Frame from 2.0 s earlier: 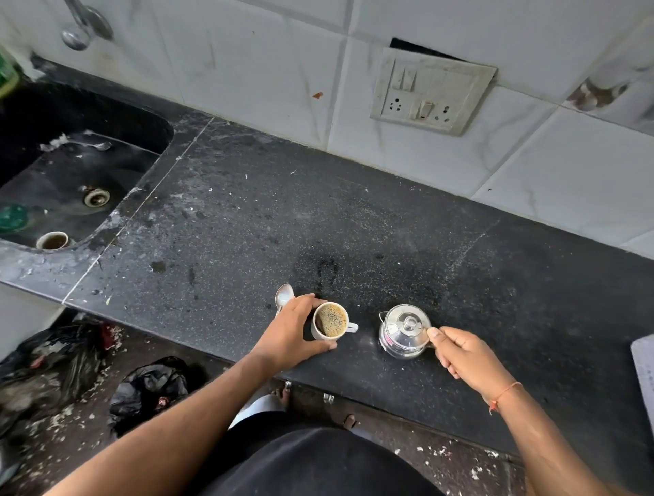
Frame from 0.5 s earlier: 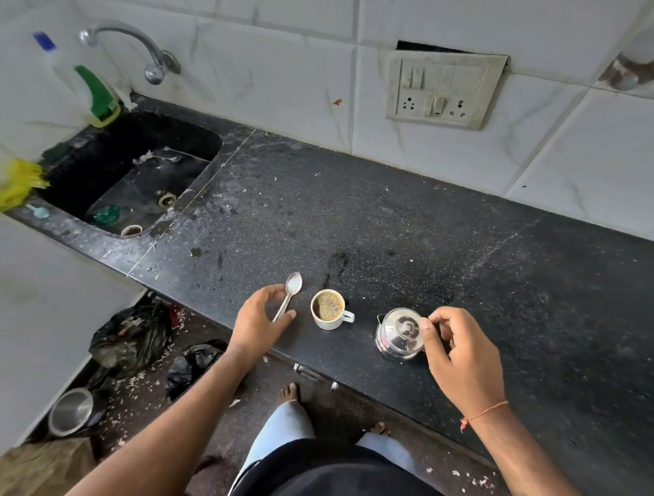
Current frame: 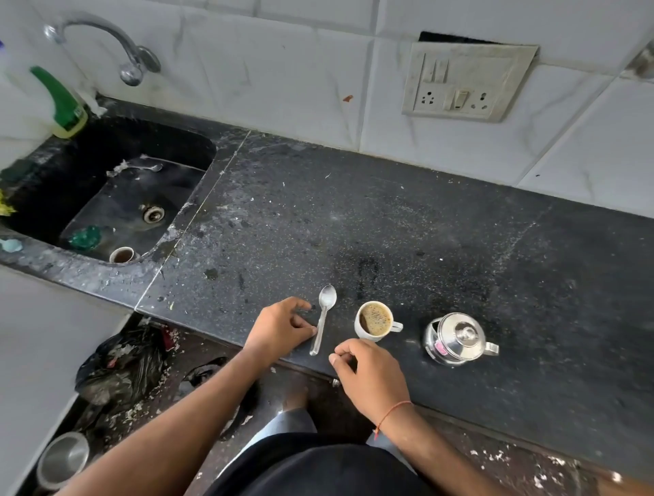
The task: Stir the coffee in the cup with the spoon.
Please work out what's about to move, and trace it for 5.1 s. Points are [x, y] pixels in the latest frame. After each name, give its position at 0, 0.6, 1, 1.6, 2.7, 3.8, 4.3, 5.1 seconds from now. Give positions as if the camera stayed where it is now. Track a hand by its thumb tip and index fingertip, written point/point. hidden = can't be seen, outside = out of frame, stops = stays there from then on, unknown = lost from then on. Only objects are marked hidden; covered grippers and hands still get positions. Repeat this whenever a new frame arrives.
metal teaspoon: [322, 319] [319, 315] [318, 310] [387, 301] [379, 318] [387, 321] [389, 320] [385, 313]
left hand: [313, 331]/[311, 310] [318, 295]/[314, 277] [318, 279]/[317, 271] [351, 278]/[339, 265] [380, 346]/[373, 301] stops
right hand: [334, 354]/[337, 353] [310, 341]/[319, 345] [304, 340]/[315, 344] [411, 322]/[404, 325] [385, 309]/[393, 319] [398, 312]/[407, 324] [401, 311]/[413, 326] [393, 308]/[403, 323]

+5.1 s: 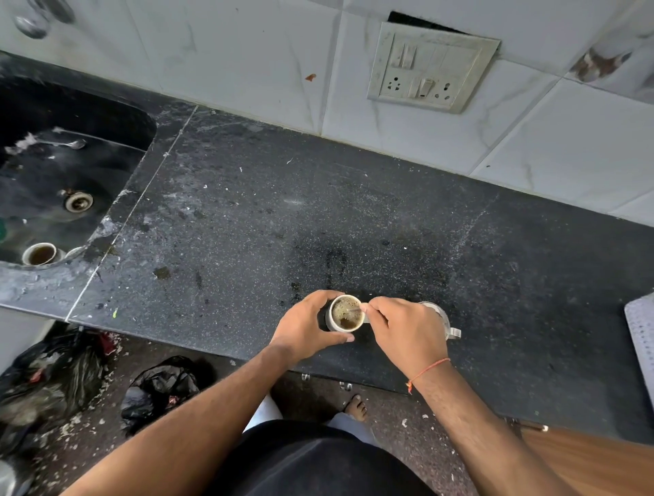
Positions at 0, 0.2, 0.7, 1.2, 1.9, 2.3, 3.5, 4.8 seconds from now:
right hand: [370, 303]/[379, 316] [381, 306]/[393, 323] [379, 304]/[391, 322] [376, 303]/[388, 317] [372, 307]/[385, 320] [376, 311]/[390, 324] [367, 301]/[381, 317] [377, 312]/[391, 327]

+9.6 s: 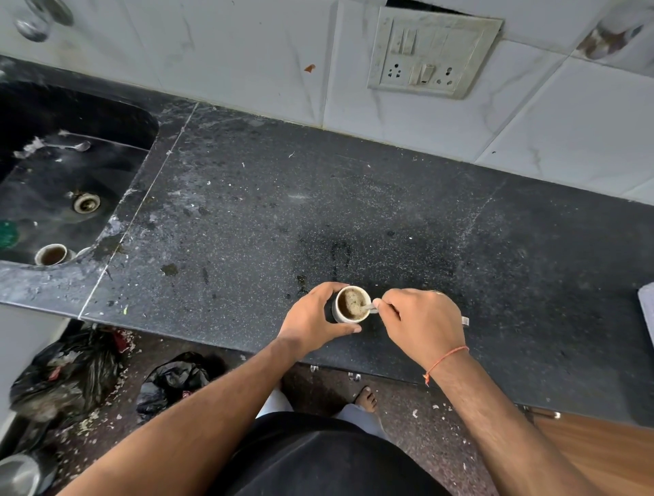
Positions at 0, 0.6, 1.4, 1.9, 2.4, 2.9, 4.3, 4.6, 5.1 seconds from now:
metal teaspoon: [370, 306] [365, 302] [369, 305] [366, 304] [367, 306] [377, 313] [401, 306] [400, 302] [379, 314]
right hand: [384, 298]/[398, 316] [376, 299]/[390, 314] [382, 298]/[396, 316] [379, 301]/[395, 318] [380, 302]/[393, 319] [392, 305]/[394, 331] [435, 317]/[425, 337] [439, 319]/[427, 332] [403, 319]/[408, 330]

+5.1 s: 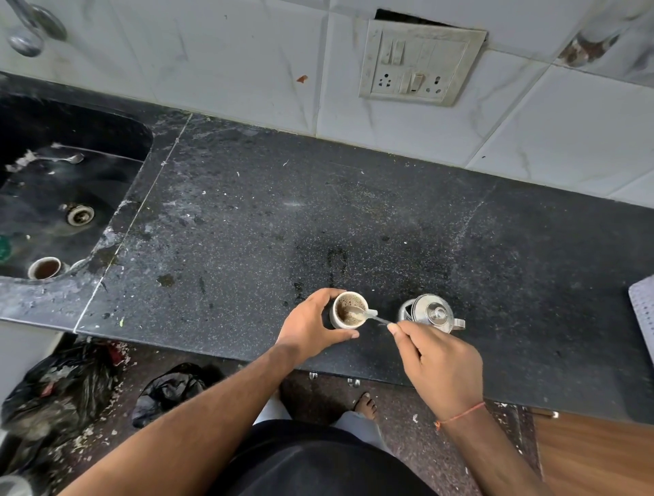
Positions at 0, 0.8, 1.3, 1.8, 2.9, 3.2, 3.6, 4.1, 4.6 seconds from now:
metal teaspoon: [377, 319] [369, 308] [367, 302] [365, 303] [370, 301] [365, 307] [366, 309] [372, 311] [379, 313]
right hand: [401, 323]/[406, 334] [387, 309]/[401, 324] [383, 302]/[397, 319] [380, 300]/[394, 316] [384, 296]/[394, 313] [379, 299]/[390, 315] [380, 299]/[392, 317] [383, 302]/[394, 320] [400, 304]/[399, 328]

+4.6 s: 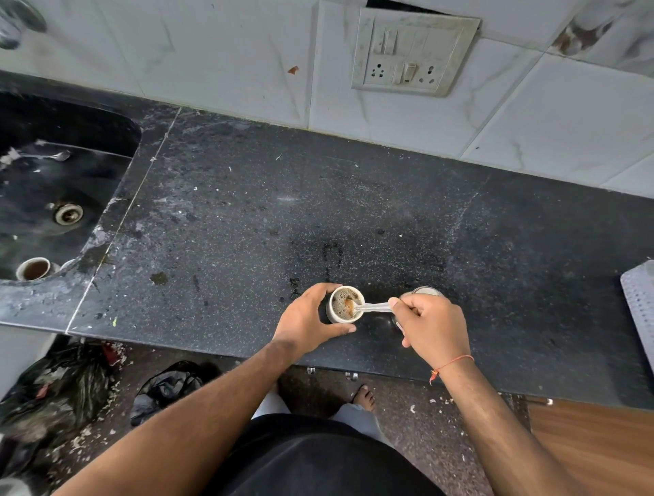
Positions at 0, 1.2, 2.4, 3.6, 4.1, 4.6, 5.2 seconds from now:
metal teaspoon: [376, 307] [389, 299] [352, 298] [365, 294] [374, 306] [384, 307] [388, 291]
right hand: [396, 297]/[396, 321] [424, 299]/[416, 314] [361, 286]/[376, 301] [377, 286]/[387, 304] [398, 296]/[400, 326] [422, 303]/[414, 326] [427, 297]/[428, 310]

